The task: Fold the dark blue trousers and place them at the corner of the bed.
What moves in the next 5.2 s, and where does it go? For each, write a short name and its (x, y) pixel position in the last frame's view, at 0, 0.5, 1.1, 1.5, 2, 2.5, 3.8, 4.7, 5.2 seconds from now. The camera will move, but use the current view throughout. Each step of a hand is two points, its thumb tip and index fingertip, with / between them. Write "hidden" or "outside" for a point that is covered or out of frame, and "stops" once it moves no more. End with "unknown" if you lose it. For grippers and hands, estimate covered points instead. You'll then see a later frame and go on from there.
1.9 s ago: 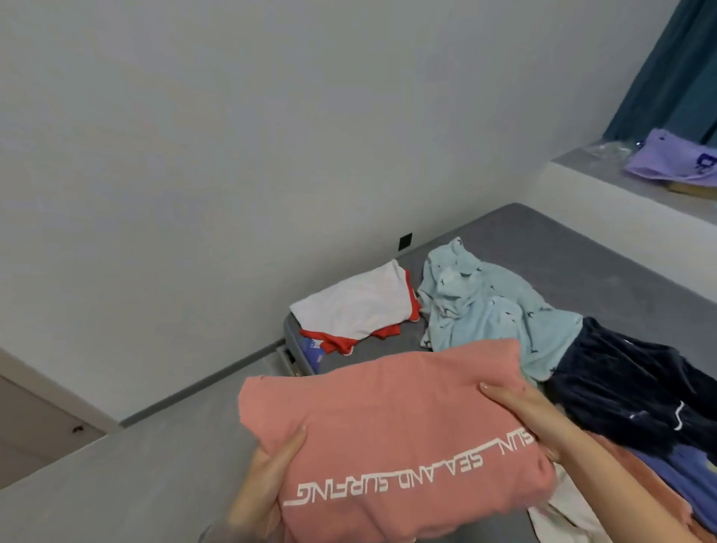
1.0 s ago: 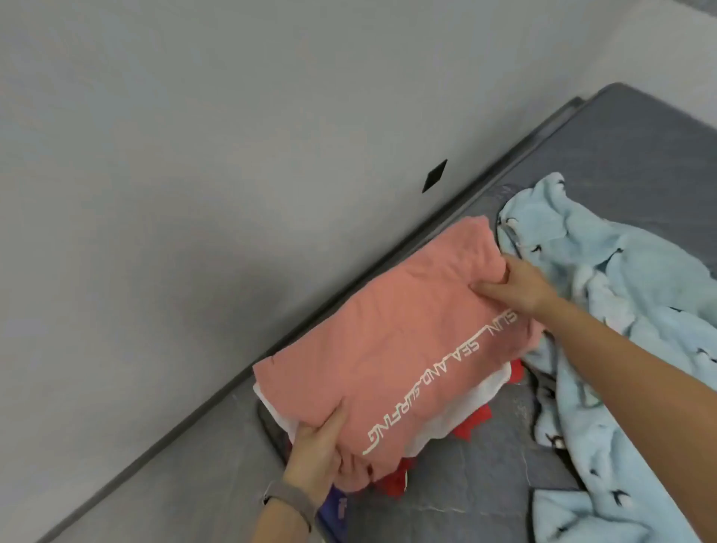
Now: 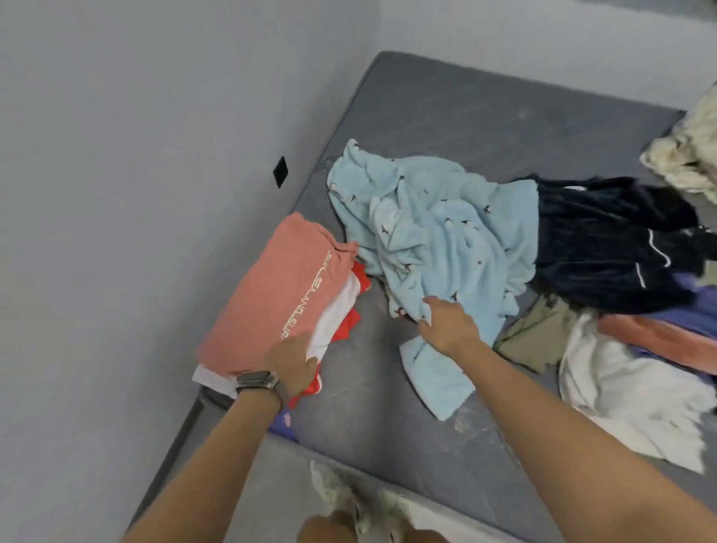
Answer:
left hand: (316, 354)/(307, 331) (646, 452)/(635, 401) outside outside outside outside outside outside outside
right hand: (421, 319)/(426, 301) outside outside outside outside outside outside outside outside

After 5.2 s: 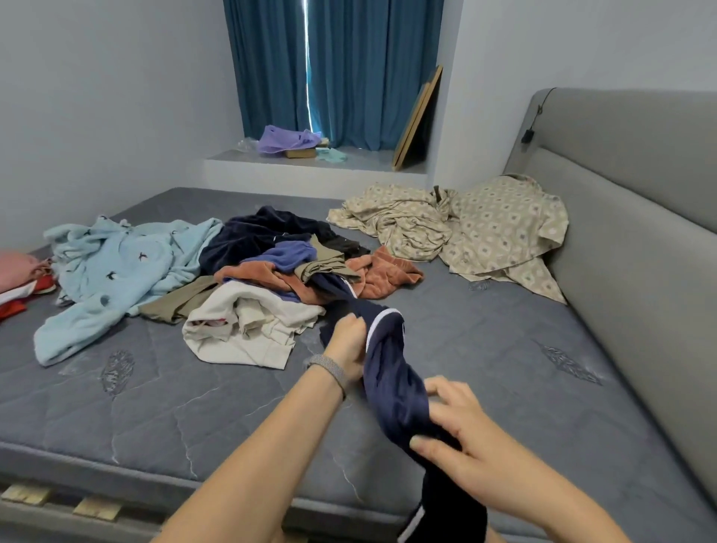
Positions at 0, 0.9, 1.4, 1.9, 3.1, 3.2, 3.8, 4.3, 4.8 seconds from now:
dark blue trousers with white stripes: (392, 381) (379, 388) (392, 275) (361, 370) (352, 378) (356, 375) (339, 362) (371, 390) (403, 403)
left hand: (365, 317)/(386, 317) (350, 384)/(336, 336) (311, 206)/(314, 185) (355, 426)/(353, 408) (363, 436)/(344, 409) (343, 415)/(341, 408) (369, 383)/(365, 377) (398, 409)/(401, 379) (418, 393)/(411, 389)
right hand: (412, 446)/(397, 430) (425, 344)/(421, 353) (504, 244)/(490, 240) (415, 410)/(416, 393) (434, 384)/(436, 378) (461, 386)/(466, 382) (359, 444)/(355, 383) (444, 390)/(441, 382) (530, 404)/(538, 397)

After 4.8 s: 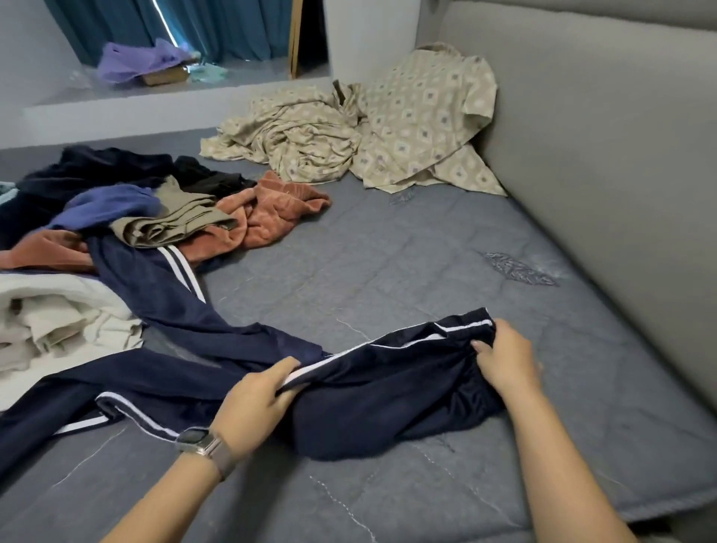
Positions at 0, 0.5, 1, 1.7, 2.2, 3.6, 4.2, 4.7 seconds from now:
dark blue trousers with white stripes: (303, 392) (342, 345) (330, 351) (289, 367) (302, 355) (326, 355) (312, 347) (302, 339)
left hand: (311, 381)/(303, 374) (320, 357)/(306, 369) (218, 290)/(227, 271) (198, 446)/(193, 395) (160, 286)/(140, 296) (246, 346)/(231, 332) (203, 328)/(198, 313) (150, 373)/(144, 335)
right hand: (477, 340)/(486, 328) (395, 361)/(400, 314) (367, 361)/(376, 345) (352, 350)/(356, 337) (373, 333)/(378, 336) (375, 319)/(380, 287) (374, 327)/(381, 295) (291, 406)/(282, 376)

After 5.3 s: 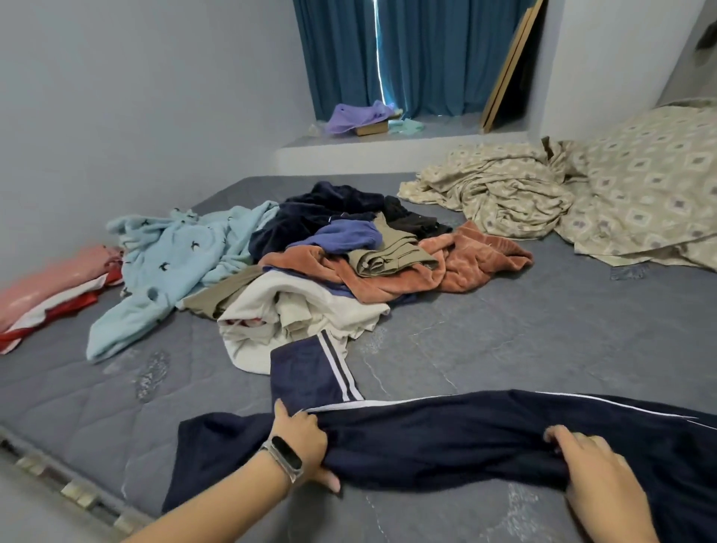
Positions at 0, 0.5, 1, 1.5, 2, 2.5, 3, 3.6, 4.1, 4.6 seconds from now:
dark blue trousers with white stripes: (482, 437) (475, 451) (455, 448) (438, 436) (458, 445) (453, 449) (432, 443) (463, 452) (485, 462) (497, 452)
left hand: (342, 483)/(309, 440) (222, 357)/(232, 344) (261, 394)/(250, 398) (253, 401)/(236, 362) (290, 354)/(299, 354) (199, 339)/(203, 336) (270, 469)/(280, 423) (279, 471)/(273, 407) (435, 425)/(438, 421) (527, 535)/(530, 516)
right hand: (596, 518)/(550, 459) (584, 512)/(578, 478) (412, 467)/(414, 416) (390, 432)/(397, 434) (408, 475)/(411, 451) (455, 465)/(410, 408) (451, 464)/(413, 423) (528, 507)/(502, 445) outside/(582, 518) (630, 461)/(620, 461)

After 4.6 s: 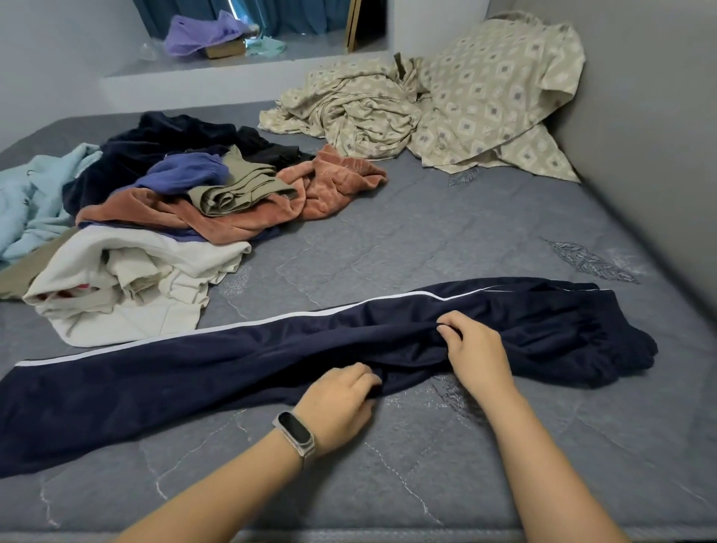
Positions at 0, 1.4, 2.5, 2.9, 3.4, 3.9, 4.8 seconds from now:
dark blue trousers with white stripes: (347, 347) (344, 364) (328, 374) (346, 365) (429, 361) (435, 355) (408, 363)
left hand: (373, 402)/(377, 387) (329, 389)/(309, 343) (52, 376)/(43, 395) (170, 276)/(172, 271) (441, 348)/(434, 355) (488, 411)/(461, 350) (378, 414)/(389, 363)
right hand: (442, 323)/(437, 325) (370, 376)/(377, 360) (273, 372)/(272, 329) (280, 330)/(297, 313) (474, 326)/(453, 333) (549, 362)/(611, 341) (558, 337)/(582, 357)

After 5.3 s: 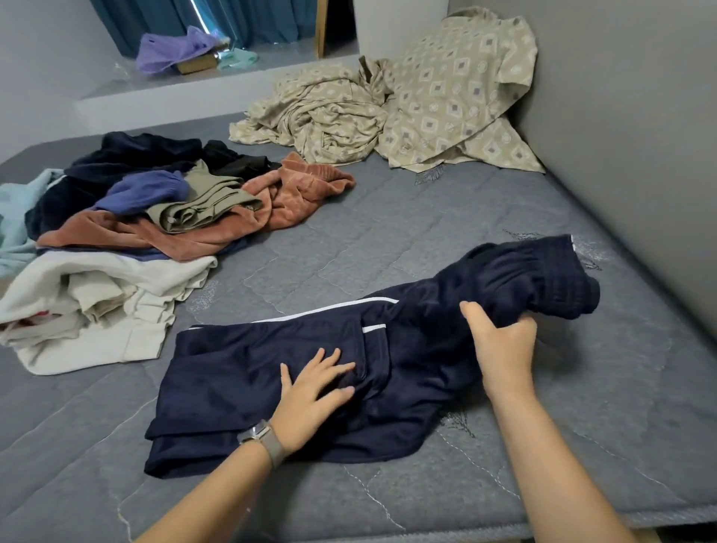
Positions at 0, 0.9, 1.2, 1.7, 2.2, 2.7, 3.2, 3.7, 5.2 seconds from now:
dark blue trousers with white stripes: (370, 358) (254, 391) (265, 388) (240, 407) (117, 349) outside hidden outside outside
left hand: (357, 390)/(363, 359) (165, 382)/(140, 386) (198, 390)/(164, 390) (124, 392)/(162, 392) outside/(24, 344) unknown
right hand: (463, 300)/(478, 303) (216, 397)/(226, 359) (282, 380)/(305, 335) (296, 364)/(307, 362) (181, 268)/(192, 269) outside unknown

